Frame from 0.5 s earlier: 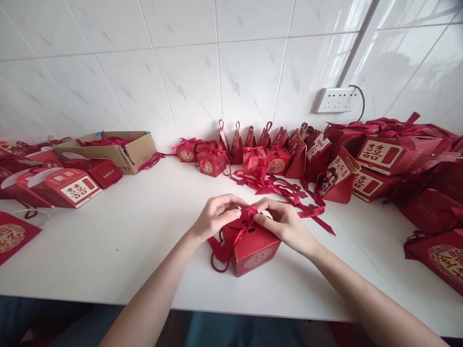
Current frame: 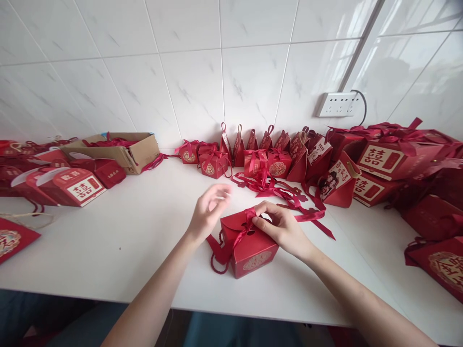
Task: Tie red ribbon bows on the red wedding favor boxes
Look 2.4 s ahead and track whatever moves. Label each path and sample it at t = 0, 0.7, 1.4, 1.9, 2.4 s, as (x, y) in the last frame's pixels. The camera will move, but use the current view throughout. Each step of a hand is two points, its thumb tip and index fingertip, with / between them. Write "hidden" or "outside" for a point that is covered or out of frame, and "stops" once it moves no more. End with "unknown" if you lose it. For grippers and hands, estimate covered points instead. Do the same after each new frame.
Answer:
red favor box with gold emblem: (250, 245) (243, 276) (237, 296) (237, 302) (237, 296)
red satin ribbon: (247, 220) (236, 250) (234, 265) (233, 277) (235, 274)
left hand: (227, 202)/(228, 198) (219, 275)/(213, 303) (210, 292)/(204, 304) (200, 283)/(196, 295) (212, 270)/(194, 290)
right hand: (252, 217)/(253, 223) (242, 236)/(243, 240) (249, 240)/(250, 241) (280, 266)/(281, 269) (255, 269)/(272, 287)

